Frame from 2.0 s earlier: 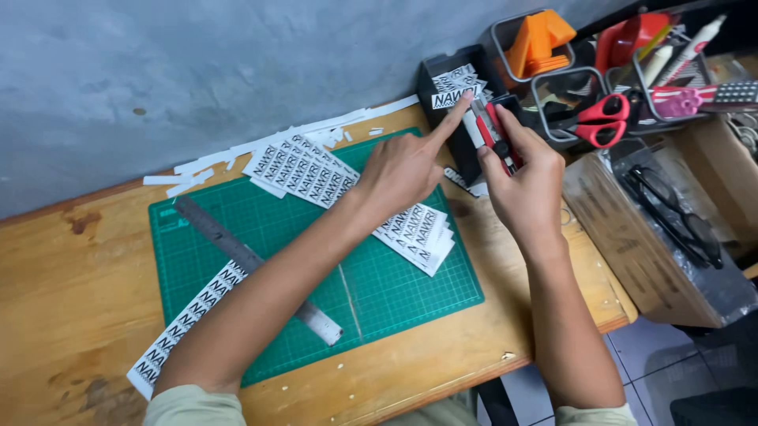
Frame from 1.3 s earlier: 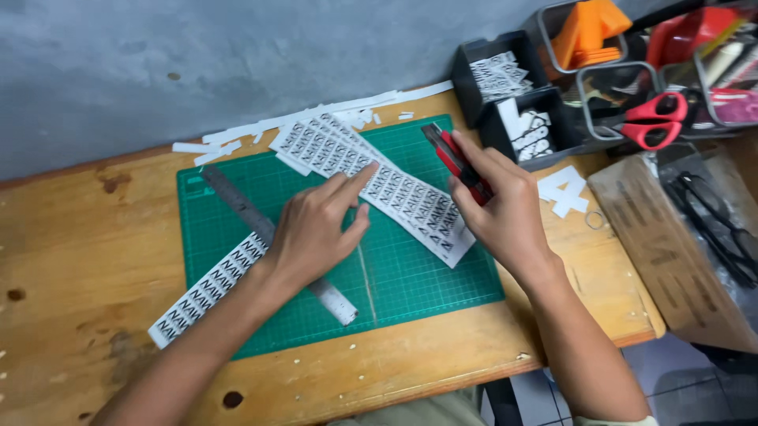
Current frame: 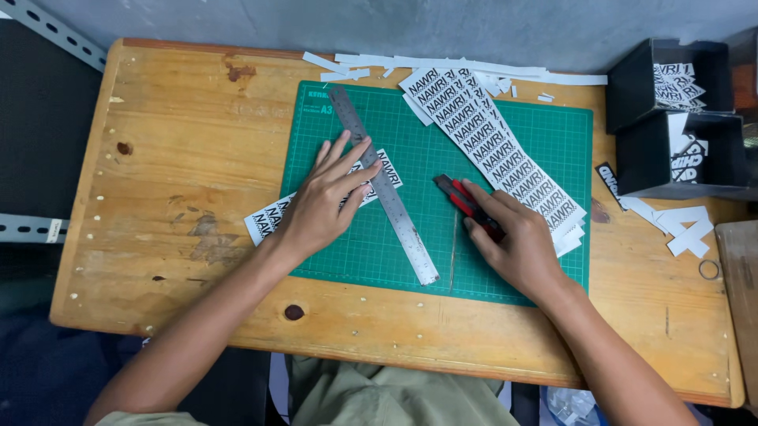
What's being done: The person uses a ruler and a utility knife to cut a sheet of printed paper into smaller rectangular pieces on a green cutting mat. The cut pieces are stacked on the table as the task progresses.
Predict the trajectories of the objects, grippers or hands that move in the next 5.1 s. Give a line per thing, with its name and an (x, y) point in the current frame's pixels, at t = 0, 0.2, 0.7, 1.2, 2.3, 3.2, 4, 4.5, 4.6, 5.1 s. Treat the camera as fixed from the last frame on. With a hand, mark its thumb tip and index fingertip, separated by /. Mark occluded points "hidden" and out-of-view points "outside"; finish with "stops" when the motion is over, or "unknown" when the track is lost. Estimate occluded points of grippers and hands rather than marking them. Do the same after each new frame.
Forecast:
red utility knife: (470, 207) (470, 207) (470, 208) (468, 208) (466, 206) (418, 156) (418, 156) (418, 155) (418, 155) (424, 159)
left hand: (369, 186)/(383, 167) (390, 198)/(382, 163) (402, 223)/(369, 158) (401, 215)/(368, 150) (398, 212)/(365, 147) (397, 214)/(365, 151) (401, 217)/(366, 151) (402, 215)/(368, 158) (402, 216)/(371, 172) (402, 215)/(374, 177)
right hand: (469, 220)/(465, 184) (468, 222)/(465, 184) (471, 224)/(466, 188) (470, 223)/(465, 187) (468, 223)/(464, 188) (412, 170)/(418, 133) (411, 171)/(417, 132) (411, 170)/(416, 131) (412, 170)/(417, 131) (416, 177)/(413, 149)

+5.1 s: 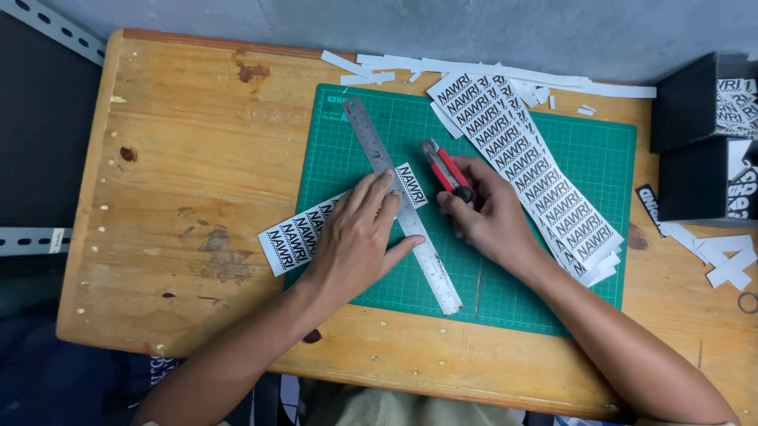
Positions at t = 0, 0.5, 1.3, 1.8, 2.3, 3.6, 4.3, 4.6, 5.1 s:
red utility knife: (450, 176) (454, 172) (423, 199) (423, 194) (412, 199) (508, 227) (507, 233) (504, 234) (567, 219)
small NAWRI label: hidden hidden hidden hidden hidden (468, 203) (471, 206) (470, 205) (553, 171)
left hand: (427, 238)/(397, 196) (420, 240)/(396, 198) (419, 244)/(397, 198) (419, 243)/(398, 200) (416, 247)/(396, 205) (447, 263)/(471, 206) (457, 262)/(478, 205) (455, 262)/(465, 203) (480, 221)/(555, 175)
right hand: (442, 196)/(438, 164) (448, 190)/(452, 145) (426, 216)/(418, 175) (425, 211)/(419, 167) (414, 216)/(406, 170) (509, 241)/(502, 209) (513, 245)/(502, 211) (510, 245)/(498, 213) (563, 231)/(566, 189)

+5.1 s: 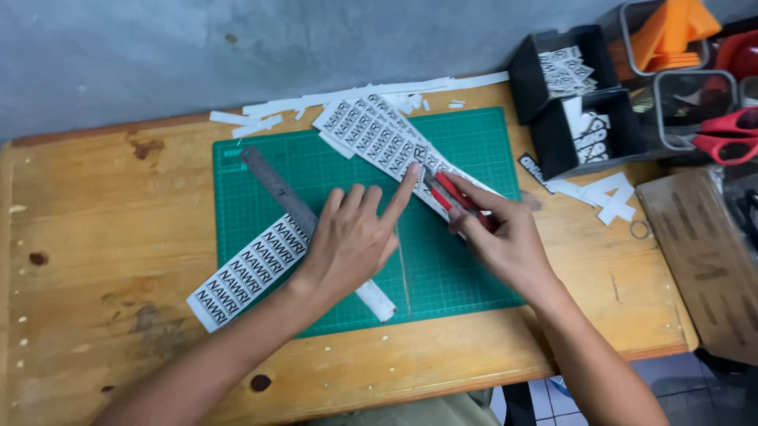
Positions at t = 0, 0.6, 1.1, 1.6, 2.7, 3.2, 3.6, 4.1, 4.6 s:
red utility knife: (457, 201) (595, 134) (579, 136) (430, 216) (394, 230) (382, 211) stops
steel ruler: (317, 234) (317, 234) (317, 234) (317, 234) (326, 222) (321, 212) stops
printed NAWRI paper strip: (249, 271) (249, 271) (249, 271) (255, 268) (283, 245) stops
small NAWRI label: (419, 164) (590, 72) (575, 68) hidden hidden hidden hidden hidden hidden
left hand: (385, 224)/(425, 168) (514, 141)/(569, 74) (484, 154)/(537, 85) (329, 290)/(289, 236) (367, 269)/(322, 214) (364, 258)/(310, 204) (358, 256)/(314, 205) stops
right hand: (456, 213)/(449, 176) (594, 139)/(597, 98) (563, 167)/(596, 107) (439, 241)/(427, 187) (404, 255)/(386, 203) (388, 232)/(374, 184) (390, 236)/(376, 186) stops

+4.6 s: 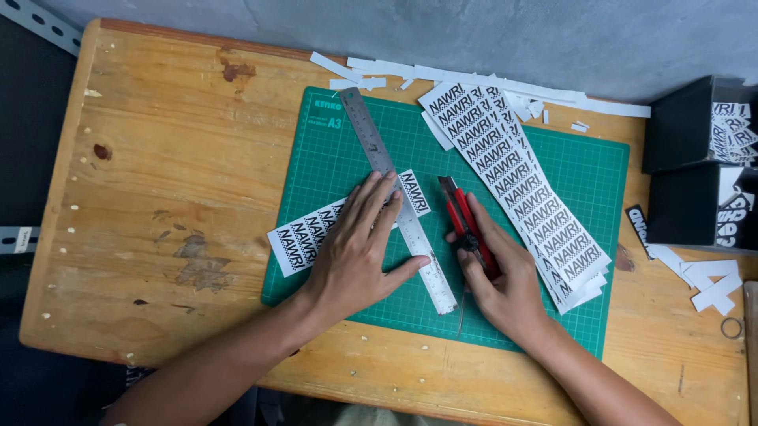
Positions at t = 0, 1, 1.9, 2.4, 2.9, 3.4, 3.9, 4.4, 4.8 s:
red utility knife: (464, 225) (464, 230) (457, 225) (421, 206) (417, 211) (448, 253) (480, 205) (467, 210) (495, 204)
printed NAWRI paper strip: (349, 222) (349, 222) (348, 224) (347, 225) (347, 223) (335, 232) stops
small NAWRI label: hidden hidden hidden hidden hidden hidden (401, 91) (408, 89) (450, 133)
left hand: (431, 258)/(401, 197) (432, 257)/(402, 202) (428, 254)/(401, 209) (423, 256)/(400, 210) (418, 260)/(400, 218) (421, 260)/(403, 212) (400, 168)/(395, 126) (390, 98)/(398, 67) (439, 152)/(461, 124)
right hand: (467, 250)/(472, 197) (464, 253)/(467, 200) (454, 239)/(455, 195) (424, 224)/(420, 180) (431, 228)/(416, 181) (452, 278)/(442, 233) (473, 222)/(476, 184) (464, 225)/(466, 185) (484, 215)/(493, 175)

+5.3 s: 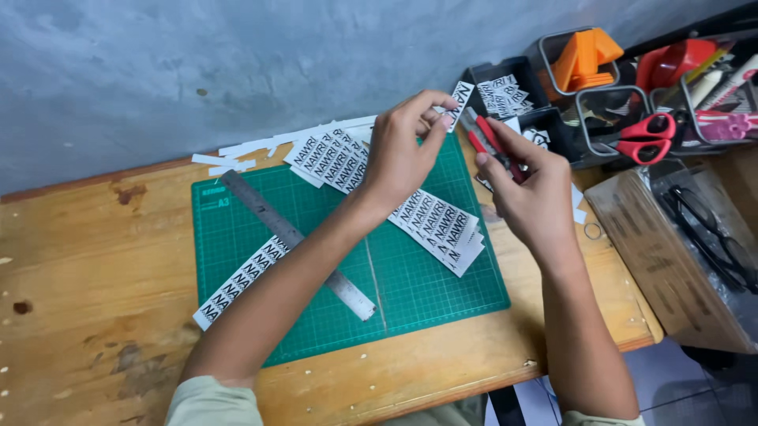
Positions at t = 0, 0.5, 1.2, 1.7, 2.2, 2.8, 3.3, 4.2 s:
red utility knife: (491, 146) (545, 137) (362, 251) (358, 251) stops
printed NAWRI paper strip: (244, 282) (244, 282) (250, 288) (267, 272) stops
small NAWRI label: (457, 105) (507, 98) hidden hidden hidden hidden hidden hidden
left hand: (444, 120)/(456, 107) (496, 106)/(503, 101) (291, 316)/(265, 271) (318, 283)/(282, 244) (333, 272)/(287, 233) (340, 277)/(283, 229) stops
right hand: (482, 154)/(485, 120) (535, 144)/(547, 111) (363, 266)/(352, 234) (357, 263)/(346, 231) stops

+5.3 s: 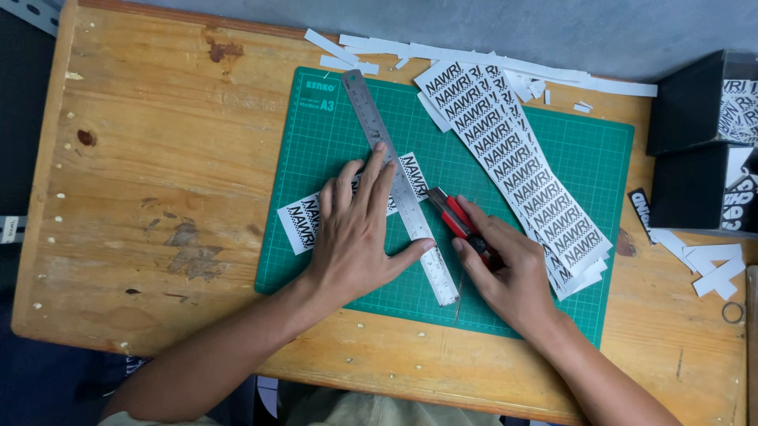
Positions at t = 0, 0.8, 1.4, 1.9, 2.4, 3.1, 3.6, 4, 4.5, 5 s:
red utility knife: (463, 227) (456, 210) (417, 190) (429, 223) (444, 235) (469, 217) (472, 216) (515, 209) (751, 194) outside
small NAWRI label: hidden hidden hidden (416, 179) (416, 179) (430, 183) (439, 181) (483, 164) outside outside
left hand: (433, 244)/(391, 164) (428, 231)/(396, 175) (421, 234)/(398, 188) (422, 232)/(398, 190) (424, 233)/(406, 178) (422, 230)/(437, 183) (422, 231)/(445, 185) (443, 218)/(491, 170) (643, 186)/outside (663, 173)/outside
right hand: (457, 241)/(461, 200) (452, 228)/(453, 181) (426, 211)/(414, 159) (445, 248)/(428, 197) (455, 259)/(440, 208) (463, 231)/(460, 190) (471, 232)/(464, 193) (520, 221)/(524, 171) (733, 210)/outside outside

